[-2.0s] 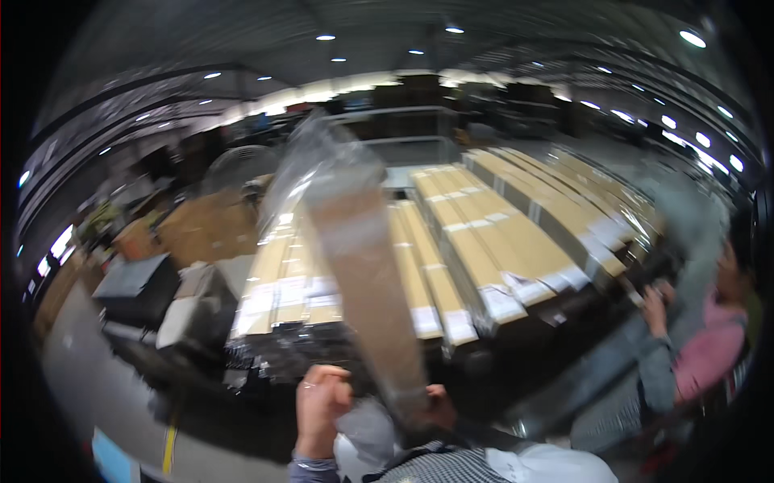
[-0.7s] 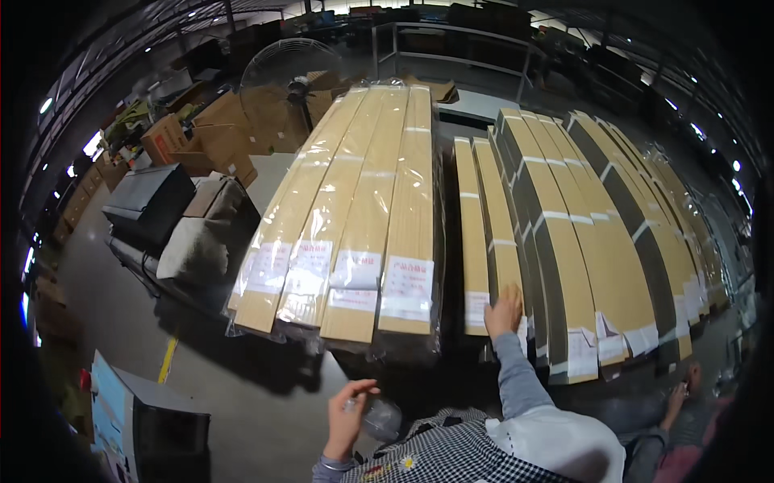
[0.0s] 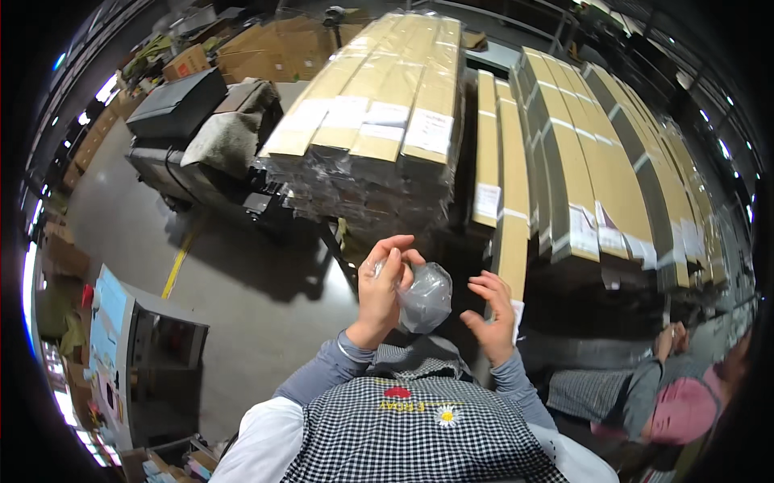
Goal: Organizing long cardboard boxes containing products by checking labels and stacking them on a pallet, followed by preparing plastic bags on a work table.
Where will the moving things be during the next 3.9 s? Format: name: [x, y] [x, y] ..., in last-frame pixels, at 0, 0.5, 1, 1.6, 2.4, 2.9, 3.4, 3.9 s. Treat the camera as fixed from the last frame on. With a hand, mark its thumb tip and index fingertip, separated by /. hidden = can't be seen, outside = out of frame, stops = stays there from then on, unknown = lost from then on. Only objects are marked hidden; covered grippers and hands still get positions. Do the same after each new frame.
long strapped cardboard bundle: [514, 193] [514, 193] [514, 193] [533, 191] [506, 172] [521, 172] [444, 295] hidden
bunch of clear plastic bags: [422, 297] [447, 323] [463, 362] [468, 336] [449, 310] [406, 316] [406, 312] [337, 336]
left hand: [396, 249]/[409, 239] [427, 287]/[425, 293] [449, 353]/[454, 351] [477, 318]/[475, 317] [458, 272]/[465, 266] [433, 312]/[437, 294] [416, 309]/[426, 298] [248, 314]/[285, 334]
right hand: [462, 315]/[472, 290] [495, 302]/[491, 313] [495, 369]/[495, 369] [517, 316]/[515, 315] [495, 270]/[487, 273] [473, 299]/[470, 294] [475, 278]/[475, 272] [412, 320]/[401, 318]

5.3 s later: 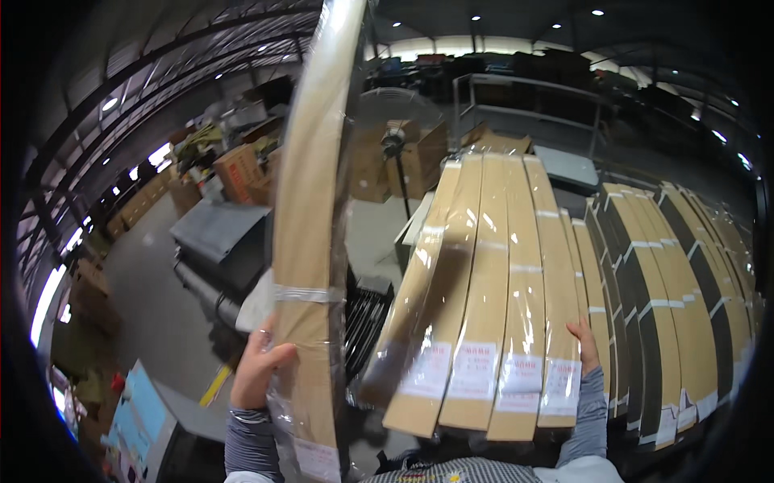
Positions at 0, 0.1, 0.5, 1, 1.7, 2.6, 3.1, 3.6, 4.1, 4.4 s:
long strapped cardboard bundle: [308, 229] [344, 209] [406, 258] [428, 254] [412, 275] stops
long strapped cardboard bundle: [578, 284] [578, 284] [578, 284] [578, 284] [576, 310] [587, 366] stops
bunch of clear plastic bags: [281, 405] [297, 380] [305, 373] [311, 367] outside outside outside outside outside outside
left hand: [291, 349]/[286, 319] [322, 315]/[325, 286] [390, 296]/[392, 286] [375, 291]/[374, 284] [480, 464]/[482, 456] outside outside outside outside [542, 474]/[542, 473]
right hand: [569, 329]/[568, 306] [572, 328]/[572, 305] [577, 336]/[579, 319] [598, 315]/[586, 308] [565, 399]/[565, 381] outside outside [602, 476]/[601, 482] outside [573, 472]/[573, 472]

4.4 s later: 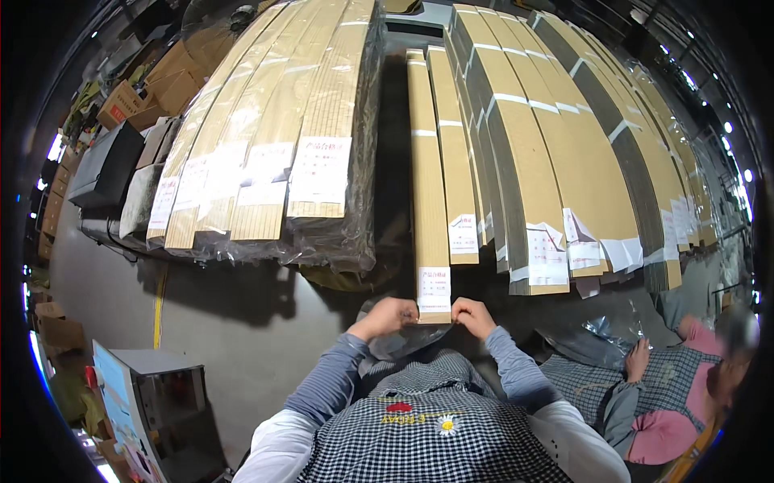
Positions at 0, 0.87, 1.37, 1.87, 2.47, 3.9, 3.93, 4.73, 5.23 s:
long strapped cardboard bundle: [427, 175] [422, 173] [428, 180] [411, 178] [525, 106] [152, 115] [130, 108] [219, 109] [189, 112]
long strapped cardboard bundle: [453, 147] [453, 147] [453, 147] [453, 147] [453, 147] [453, 147] [453, 147] [453, 147] [441, 128]
bunch of clear plastic bags: [411, 338] [412, 329] [414, 328] [418, 315] hidden [248, 345] [249, 336] [212, 321] [262, 311]
left hand: [413, 319]/[414, 318] [403, 290]/[403, 285] [416, 290]/[420, 300] [421, 282]/[420, 289] [395, 324]/[394, 304] [197, 286]/[193, 259] [198, 281]/[192, 254] [180, 296]/[185, 281] [225, 294]/[221, 283]
right hand: [456, 317]/[456, 317] [449, 281]/[448, 279] [455, 283]/[453, 287] [447, 272]/[438, 271] [449, 284]/[440, 281] [286, 292]/[294, 249] [273, 262]/[283, 219] [251, 65]/[255, 66] [439, 212]/[458, 197]

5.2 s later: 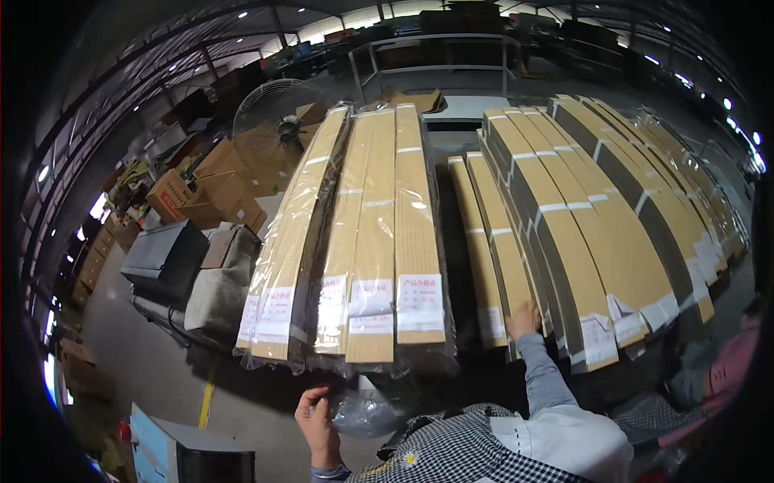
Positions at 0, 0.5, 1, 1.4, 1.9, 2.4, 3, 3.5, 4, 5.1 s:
long strapped cardboard bundle: [504, 242] [516, 276] [521, 314] [521, 314] [521, 314] [521, 314] [518, 306] [514, 306] [496, 304] [497, 375]
bunch of clear plastic bags: [365, 411] [398, 469] [472, 472] [497, 451] [508, 448] [514, 461] [496, 450] [497, 438] [485, 433] [448, 441]
left hand: [330, 396]/[326, 387] [360, 450]/[364, 443] [447, 438]/[456, 430] [489, 431]/[485, 427] [497, 423]/[497, 425] [492, 438]/[488, 448] [501, 439]/[505, 436] [504, 410]/[503, 408] [492, 411]/[491, 410] [477, 414]/[470, 395]
right hand: [508, 315]/[522, 299] [522, 362]/[529, 336] [485, 459]/[490, 453] [530, 417]/[529, 418] [533, 420]/[525, 413] [549, 435]/[550, 440] [541, 427]/[539, 427] [539, 401]/[539, 400] [520, 392]/[519, 395] [513, 388]/[508, 379]

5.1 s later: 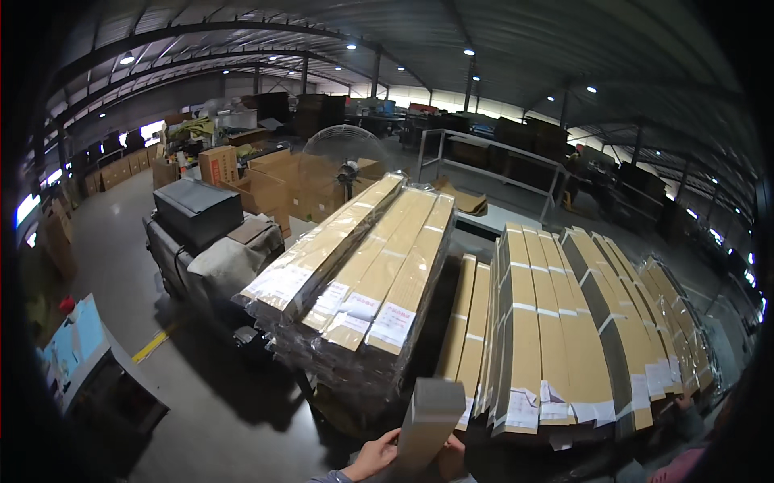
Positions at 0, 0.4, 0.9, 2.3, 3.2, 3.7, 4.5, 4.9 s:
long strapped cardboard bundle: [429, 429] [422, 450] hidden [336, 242] stops
long strapped cardboard bundle: [458, 320] [458, 320] [458, 320] [458, 320] [421, 386] [419, 401] [419, 401] [439, 375]
bunch of clear plastic bags: [363, 459] [384, 467] [235, 479] [324, 410] [335, 445] [356, 464] outside outside
left hand: [398, 446]/[399, 428] [389, 463]/[393, 458] [193, 406]/[231, 435] [323, 384]/[325, 372] [324, 399]/[332, 387] [351, 445]/[353, 436] outside outside
right hand: [439, 444]/[437, 435] [443, 447]/[444, 442] [391, 471]/[408, 449] [471, 341]/[477, 336] [404, 446]/[406, 442] [408, 451]/[408, 447] outside outside

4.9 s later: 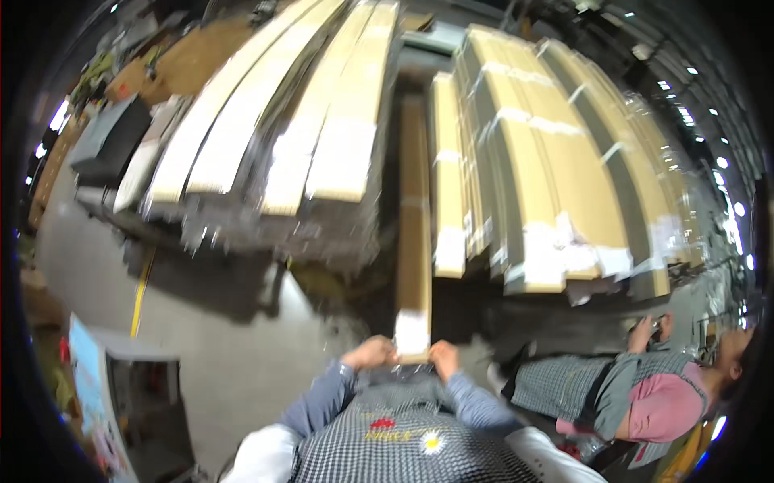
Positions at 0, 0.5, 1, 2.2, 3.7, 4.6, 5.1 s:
long strapped cardboard bundle: [414, 217] [412, 201] [411, 199] [452, 81] [434, 193] [324, 76] [313, 78]
bunch of clear plastic bags: [405, 368] [375, 324] hidden hidden [282, 411] [247, 297] hidden
left hand: [399, 358]/[393, 358] [372, 323]/[375, 314] [381, 316]/[380, 310] [373, 321]/[376, 304] [187, 289]/[198, 213] [320, 285]/[344, 272] [300, 274]/[307, 267]
right hand: [430, 354]/[429, 353] [416, 315]/[415, 314] [418, 321]/[415, 324] [414, 302]/[410, 304] [384, 342]/[395, 310] [378, 46]/[371, 51] [429, 258]/[451, 232]

